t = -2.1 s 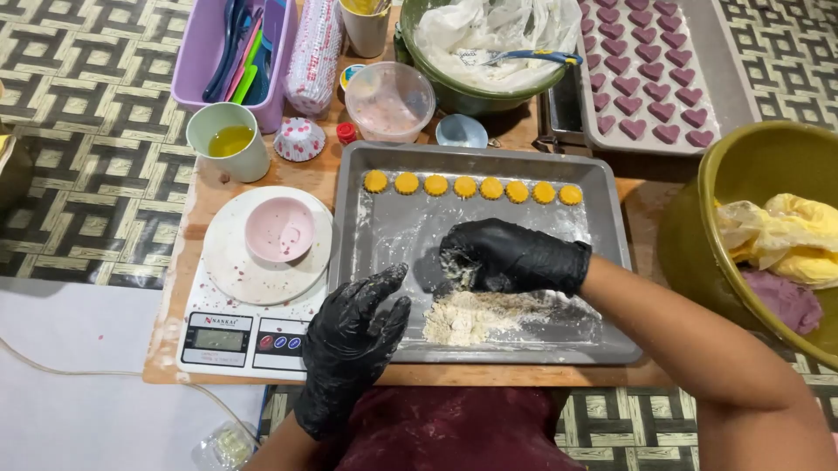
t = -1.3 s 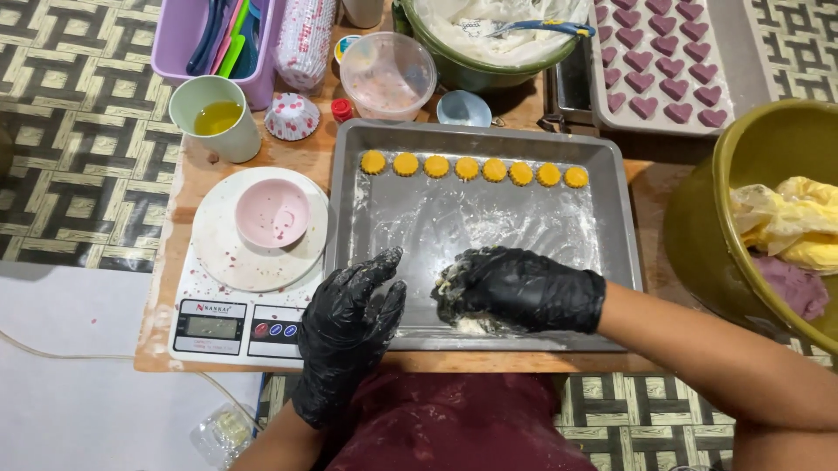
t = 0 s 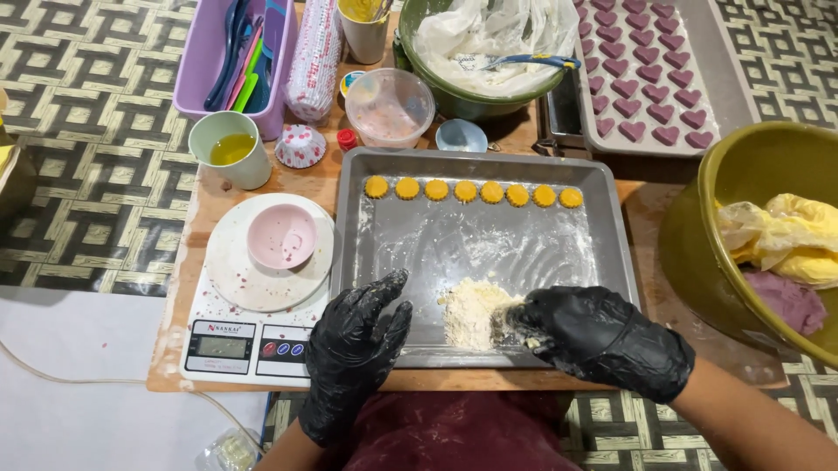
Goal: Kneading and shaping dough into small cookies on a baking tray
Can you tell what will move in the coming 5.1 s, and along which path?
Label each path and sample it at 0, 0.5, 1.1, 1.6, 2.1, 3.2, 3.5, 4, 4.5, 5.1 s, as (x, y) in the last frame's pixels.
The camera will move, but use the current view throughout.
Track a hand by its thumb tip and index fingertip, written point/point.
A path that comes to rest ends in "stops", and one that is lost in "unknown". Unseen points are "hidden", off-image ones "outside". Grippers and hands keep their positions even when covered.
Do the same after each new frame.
crumbly pale flour dough: (478, 314) (478, 314) (472, 308) (472, 308) (472, 307) (479, 308) (465, 308) (436, 327) (475, 310) (479, 311)
left hand: (403, 304)/(397, 281) (407, 304)/(400, 277) (421, 313)/(413, 279) (421, 314)/(412, 280) (422, 312)/(414, 279) (424, 311)/(416, 280) (426, 314)/(418, 282) (406, 303)/(407, 272) (414, 308)/(411, 278) (418, 308)/(413, 277)
right hand: (536, 341)/(511, 310) (510, 356)/(488, 330) (501, 345)/(477, 320) (500, 348)/(480, 320) (501, 346)/(481, 320) (524, 344)/(522, 255) (501, 273)/(473, 263) (438, 308)/(422, 309) (502, 304)/(455, 298) (491, 303)/(460, 289)

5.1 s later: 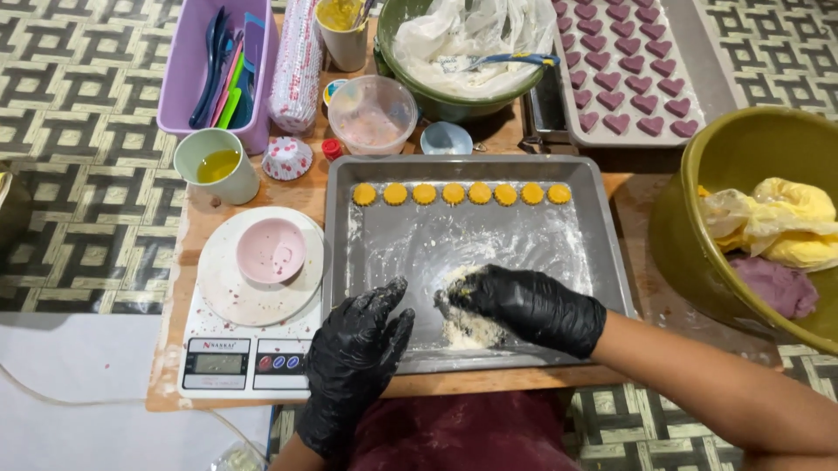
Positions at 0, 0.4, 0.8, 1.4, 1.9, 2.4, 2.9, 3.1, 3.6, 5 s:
crumbly pale flour dough: (467, 314) (477, 306) (469, 306) (472, 300) (471, 304) (454, 303) (449, 307) (454, 308) stops
left hand: (406, 316)/(399, 285) (416, 328)/(418, 292) (423, 328)/(420, 296) (418, 325)/(417, 294) (423, 327)/(422, 294) (405, 320)/(408, 291) stops
right hand: (480, 305)/(449, 293) (519, 295)/(476, 295) (489, 304)/(468, 295) (516, 293)/(494, 269) (516, 277)/(487, 263) (490, 318)/(438, 270) (473, 305)/(440, 297) (485, 306)/(460, 293) (516, 294)/(490, 275) (519, 311)/(509, 283)

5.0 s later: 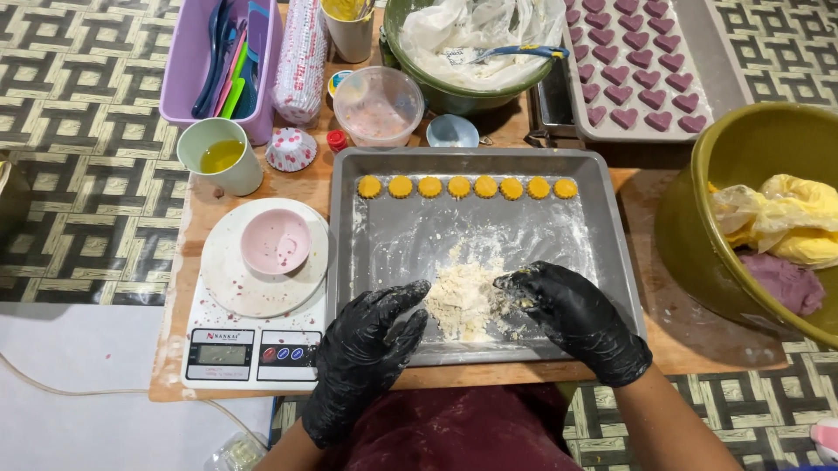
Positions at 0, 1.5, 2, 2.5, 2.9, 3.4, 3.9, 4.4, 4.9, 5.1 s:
right hand: (525, 306)/(516, 277) (526, 289)/(537, 279) (523, 292)/(528, 281) (529, 296)/(496, 264) (519, 268)/(506, 244) (519, 305)/(518, 279) (541, 252)/(521, 232) (443, 225)/(445, 244) (514, 268)/(485, 258) (533, 277)/(510, 250)

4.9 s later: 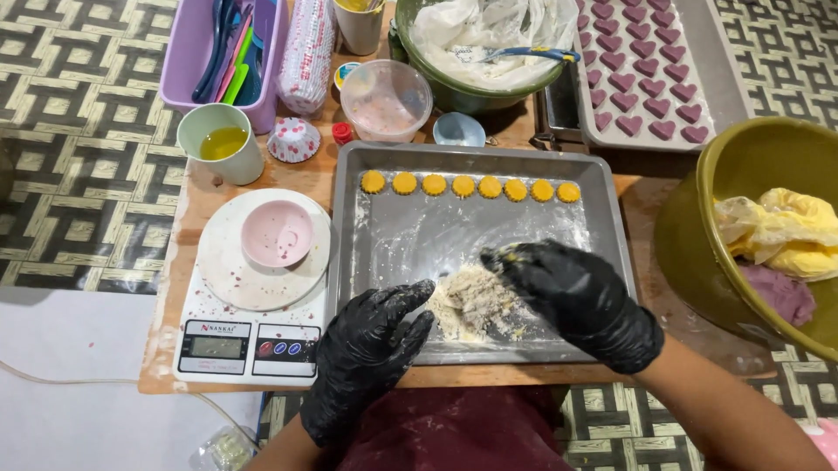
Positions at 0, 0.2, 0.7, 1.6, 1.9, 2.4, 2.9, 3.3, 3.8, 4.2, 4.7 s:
pale green cup of oil: (220, 144) (220, 144) (220, 144) (217, 142) (193, 127) (372, 230) (481, 273) (494, 273) (498, 272) (501, 260) (513, 232)
left hand: (423, 317)/(427, 286) (423, 316)/(426, 285) (384, 322)/(384, 284) (253, 166)/(218, 113) (239, 154)/(185, 95) (387, 273)/(363, 179) (465, 293)/(482, 227) (485, 292)/(495, 232) (495, 296)/(502, 229) (496, 308)/(503, 223) (518, 281)/(492, 189)
right hand: (518, 269)/(490, 258) (538, 279)/(518, 251) (541, 297)/(536, 270) (541, 303)/(535, 277) (541, 304)/(534, 279) (539, 306)/(535, 281) (536, 309)/(534, 283) (530, 318)/(533, 294) (531, 322)/(533, 298) (532, 309)/(536, 284) (472, 328)/(526, 278)

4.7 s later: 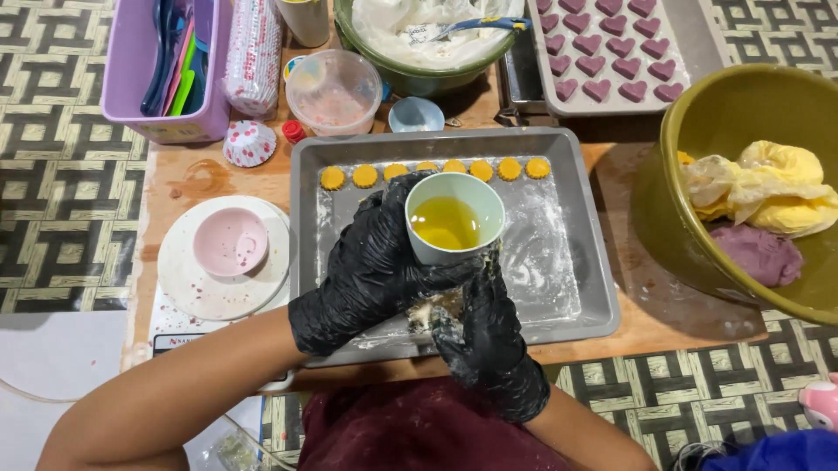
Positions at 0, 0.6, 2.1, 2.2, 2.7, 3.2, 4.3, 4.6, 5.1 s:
pale green cup of oil: (453, 221) (444, 228) (160, 161) stops
crumbly pale flour dough: (432, 311) (432, 311) (432, 311) (432, 311) (413, 299) (405, 300) (406, 305) (397, 305) (412, 300)
left hand: (465, 271)/(430, 178) (453, 274)/(418, 183) (144, 202)/(56, 134) (103, 209)/outside (358, 316)/(350, 282) (369, 304)/(359, 279) stops
right hand: (437, 319)/(486, 264) (456, 315)/(502, 267) (516, 301)/(513, 259) (509, 289)/(490, 255) (473, 300)/(435, 256) (456, 284)/(421, 252) (457, 259)/(426, 263) (419, 303)/(403, 311) (490, 281)/(437, 268)

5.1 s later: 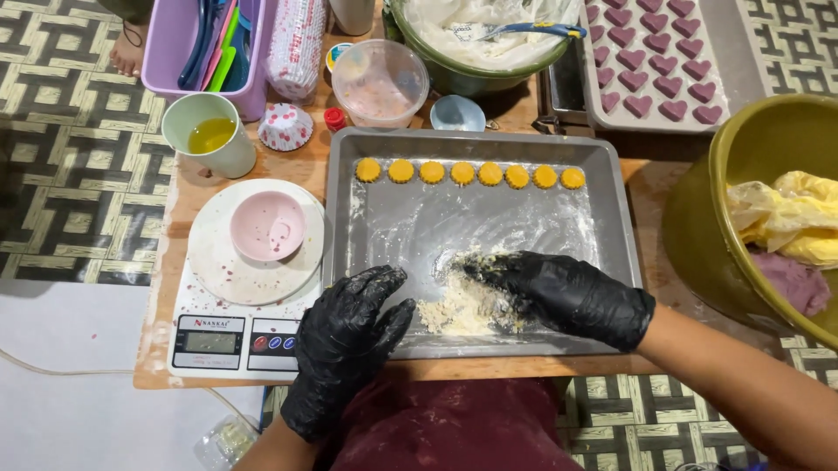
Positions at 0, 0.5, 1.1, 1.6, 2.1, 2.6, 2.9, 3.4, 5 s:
crumbly pale flour dough: (467, 301) (465, 302) (467, 301) (445, 304) (453, 301) (445, 319) (483, 299) (455, 309) (459, 309)
right hand: (527, 287)/(475, 269) (479, 269)/(465, 274) (505, 259)/(473, 268) (462, 320)/(437, 279) (490, 291)/(464, 277) (453, 320)/(431, 308) (500, 330)/(487, 265) (489, 307)/(478, 271) (490, 309)/(492, 289)

